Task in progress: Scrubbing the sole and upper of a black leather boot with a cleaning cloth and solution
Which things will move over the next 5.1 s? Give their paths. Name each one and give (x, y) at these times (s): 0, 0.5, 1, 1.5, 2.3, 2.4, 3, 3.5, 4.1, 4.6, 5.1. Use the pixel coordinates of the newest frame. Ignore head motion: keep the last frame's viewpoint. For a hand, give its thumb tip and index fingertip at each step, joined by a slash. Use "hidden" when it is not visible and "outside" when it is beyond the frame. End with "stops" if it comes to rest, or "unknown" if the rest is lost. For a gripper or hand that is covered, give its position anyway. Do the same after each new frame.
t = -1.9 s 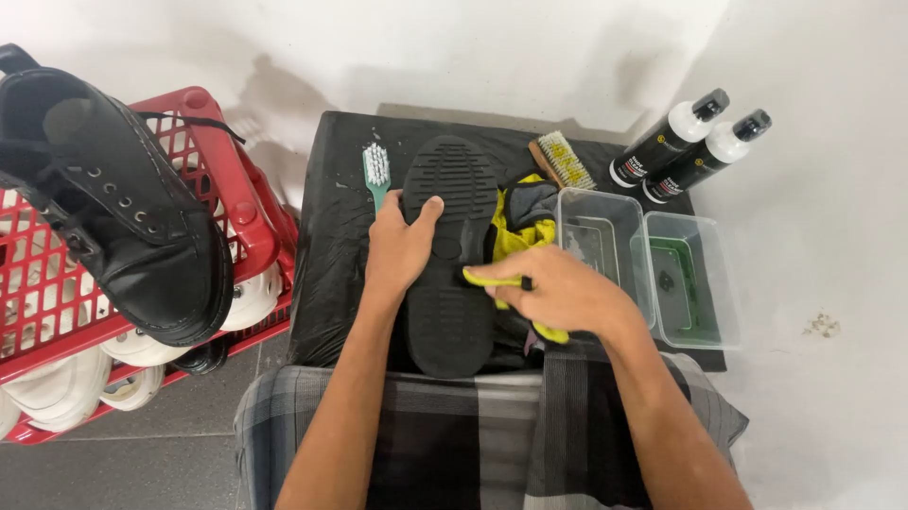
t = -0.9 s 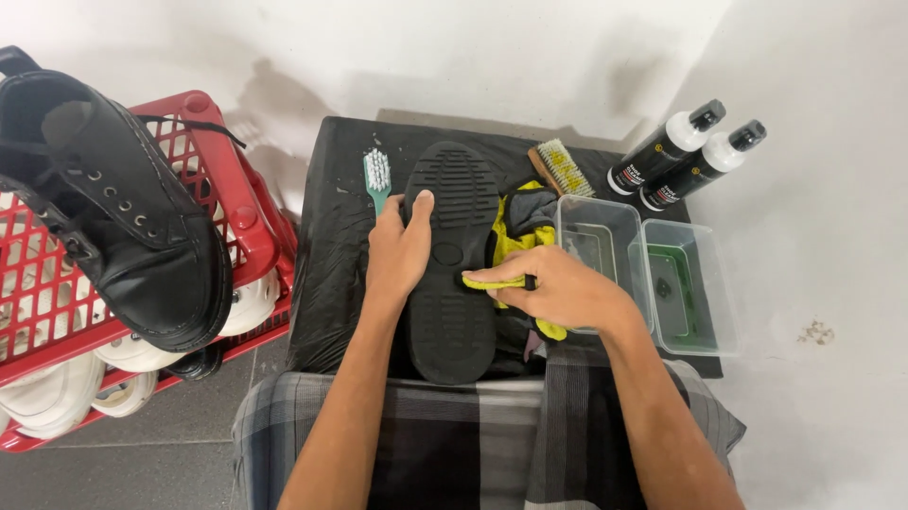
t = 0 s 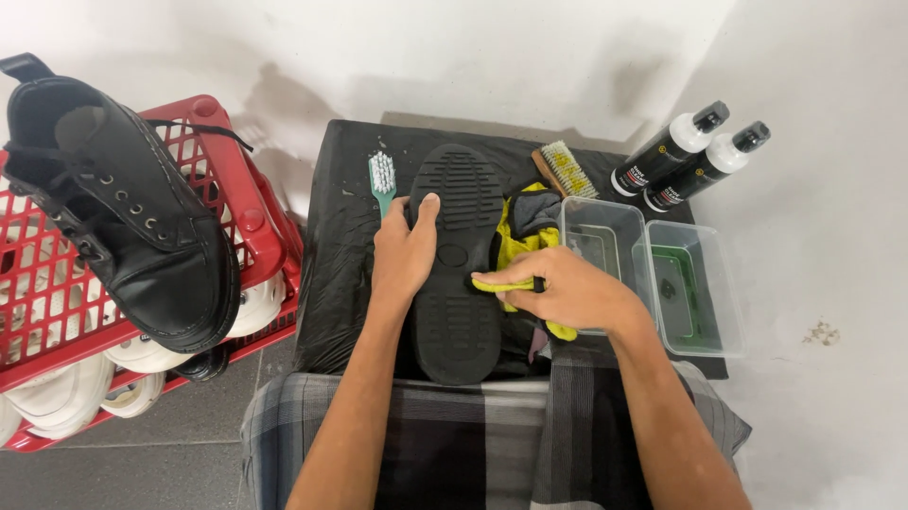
small yellow cleaning cloth: (512, 288) (513, 285) (519, 253) (511, 256) (516, 250) (513, 267) (516, 287) (522, 273) (518, 275) (517, 285) (524, 294)
right hand: (502, 296)/(471, 282) (506, 289)/(473, 277) (521, 257)/(492, 233) (505, 260)/(479, 233) (509, 254)/(487, 231) (499, 270)/(476, 250) (503, 297)/(475, 283) (513, 275)/(487, 260) (508, 280)/(480, 262) (506, 290)/(479, 277) (517, 300)/(481, 288)

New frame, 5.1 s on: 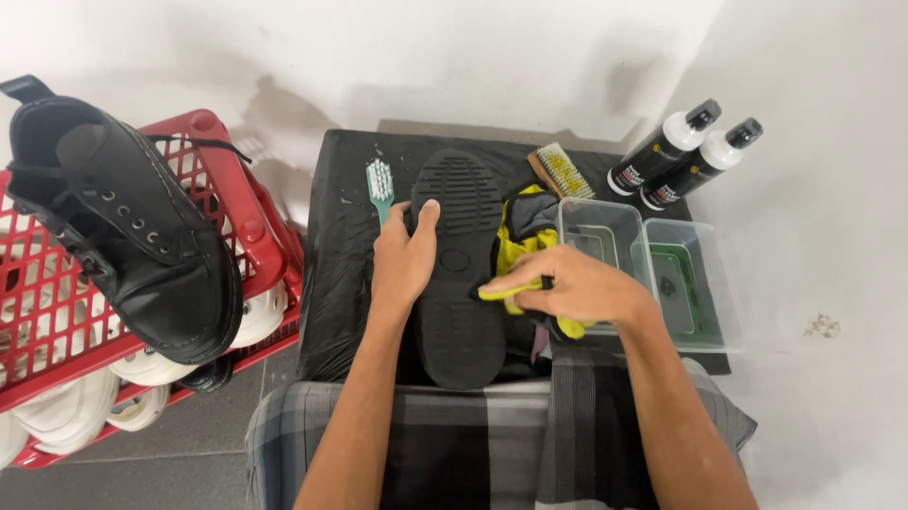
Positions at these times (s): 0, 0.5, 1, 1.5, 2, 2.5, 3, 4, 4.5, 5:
small yellow cleaning cloth: (521, 290) (508, 253) (511, 253) (515, 208) (460, 241) (461, 248) (448, 252) (456, 248) (451, 257) (454, 257)
left hand: (435, 201)/(411, 206) (430, 199)/(414, 202) (436, 196)/(420, 201) (435, 195)/(417, 201) (399, 175)/(421, 192) (396, 169)/(424, 192) (390, 183)/(420, 201) (417, 202)/(407, 205) (421, 204)/(403, 201) (422, 196)/(404, 195)
right hand: (514, 296)/(479, 286) (503, 252)/(473, 240) (498, 257)/(485, 243) (503, 198)/(501, 155) (457, 260)/(457, 223) (439, 264)/(429, 245) (423, 279)/(439, 268) (433, 258)/(429, 222) (426, 266)/(430, 233) (431, 268)/(432, 245)

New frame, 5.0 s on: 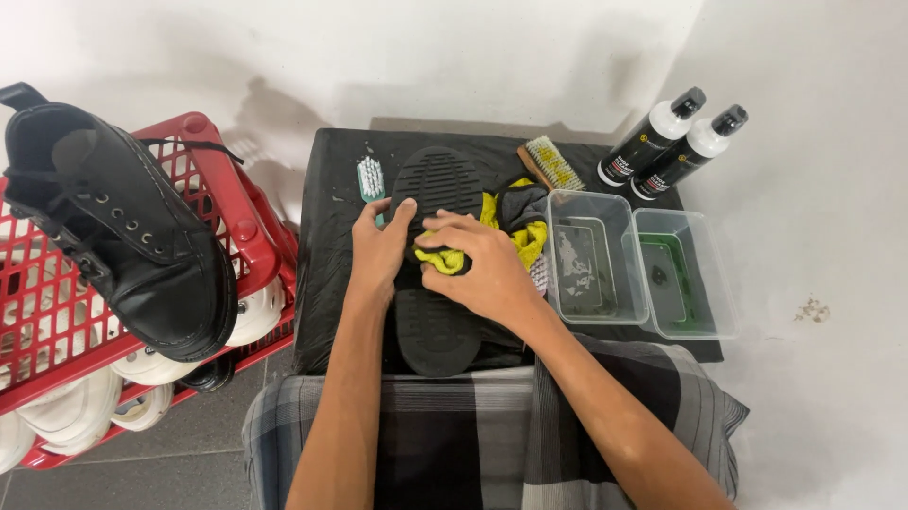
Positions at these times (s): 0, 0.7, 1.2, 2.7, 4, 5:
small yellow cleaning cloth: (443, 258) (445, 337) (425, 328) (447, 332) (460, 302) (419, 306)
left hand: (410, 199)/(394, 198) (408, 193)/(398, 193) (416, 195)/(395, 195) (462, 228)/(404, 198) (394, 180)/(397, 202) (355, 182)/(417, 206)
right hand: (419, 269)/(420, 246) (421, 339)/(412, 332) (404, 322)/(403, 314) (419, 337)/(424, 321) (425, 318)/(431, 278) (411, 320)/(419, 293)

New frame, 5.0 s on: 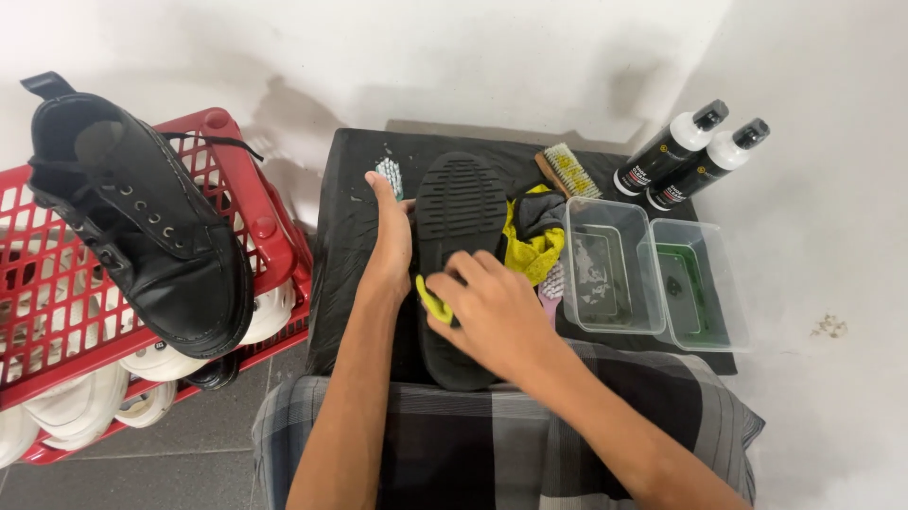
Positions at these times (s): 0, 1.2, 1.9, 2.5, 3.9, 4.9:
small yellow cleaning cloth: (436, 302) (450, 404) (460, 402) (542, 212) (481, 213) (481, 205)
left hand: (375, 176)/(434, 203) (468, 230)/(399, 250) (466, 233)/(401, 248) (478, 219)/(428, 213) (483, 252)/(420, 212) (475, 234)/(425, 215)
right hand: (427, 316)/(435, 290) (422, 406)/(428, 387) (430, 407)/(438, 390) (524, 208)/(511, 190) (470, 209)/(482, 194) (471, 218)/(471, 198)

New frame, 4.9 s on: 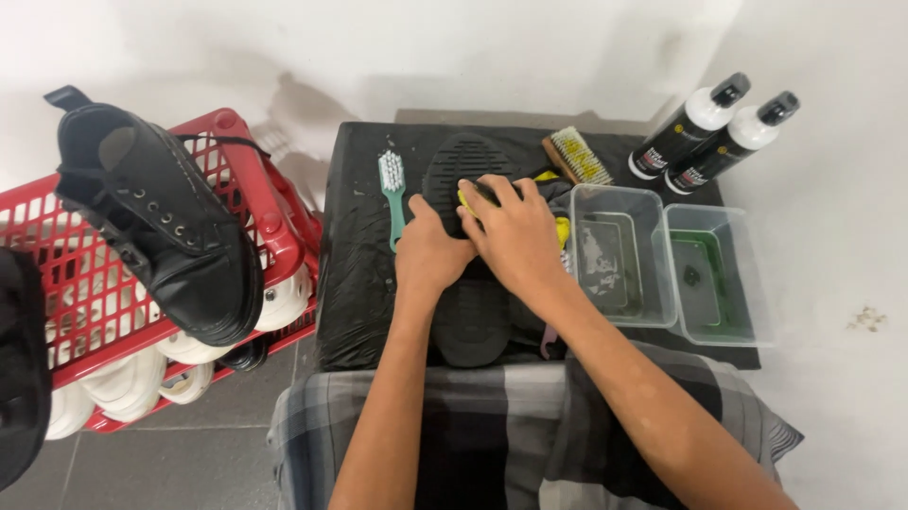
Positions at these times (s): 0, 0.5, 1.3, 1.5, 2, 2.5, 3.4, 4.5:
black leather boot: (471, 249) (472, 250) (472, 249) (470, 250) (469, 250) (468, 248) (476, 252) (433, 215)
small yellow cleaning cloth: (475, 195) (474, 199) (476, 197) (473, 199) (478, 201) (484, 172) (487, 178) (540, 128)
left hand: (470, 226)/(423, 207) (476, 232)/(421, 204) (480, 236)/(423, 204) (479, 238)/(420, 202) (492, 243)/(420, 201) (503, 246)/(420, 198) (475, 241)/(438, 215) (458, 194)/(414, 186)
right hand: (465, 209)/(465, 188) (462, 205)/(468, 185) (466, 207)/(466, 185) (462, 205)/(467, 185) (467, 210)/(461, 174) (489, 180)/(479, 166) (492, 178)/(469, 161) (548, 127)/(548, 100)

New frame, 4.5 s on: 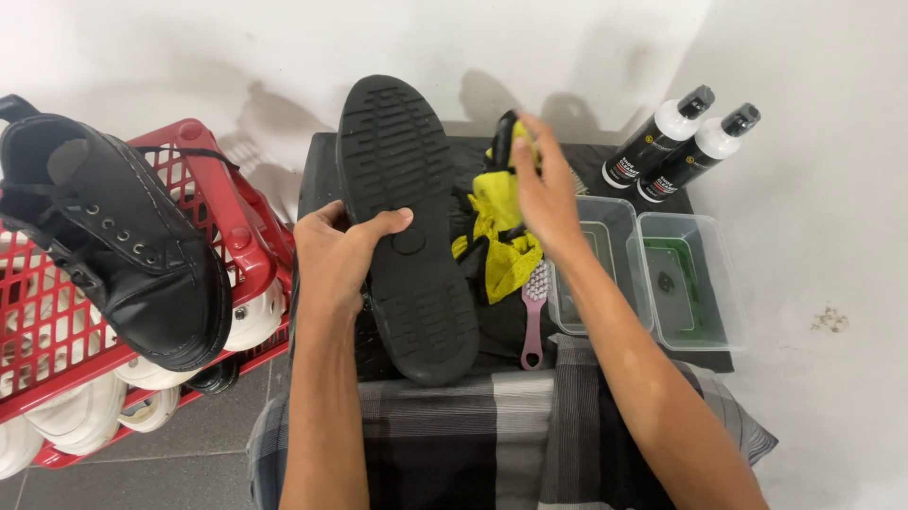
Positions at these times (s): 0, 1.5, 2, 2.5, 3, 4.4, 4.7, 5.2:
black leather boot: (406, 229) (415, 243) (418, 246) (407, 240) (387, 238) (397, 245) (404, 244) (405, 236)
small yellow cleaning cloth: (508, 144) (447, 224) (447, 224) (447, 224) (447, 224) (446, 237) (452, 231) hidden
yellow and grey cloth: (504, 241) (495, 252) (541, 180) (535, 175) (536, 166) (466, 199) (476, 201) (488, 207)
left hand: (430, 209)/(387, 201) (419, 227)/(371, 211) (422, 230)/(379, 217) (410, 228)/(363, 214) (400, 221)/(355, 204) (436, 240)/(326, 219) (444, 269)/(328, 237) (445, 269)/(413, 212)
right hand: (518, 141)/(518, 114) (490, 260)/(485, 225) (546, 140)/(528, 143) (534, 148)/(538, 161) (537, 126)/(567, 99) (449, 262)/(446, 216) (451, 249)/(438, 210) (455, 246)/(440, 203)

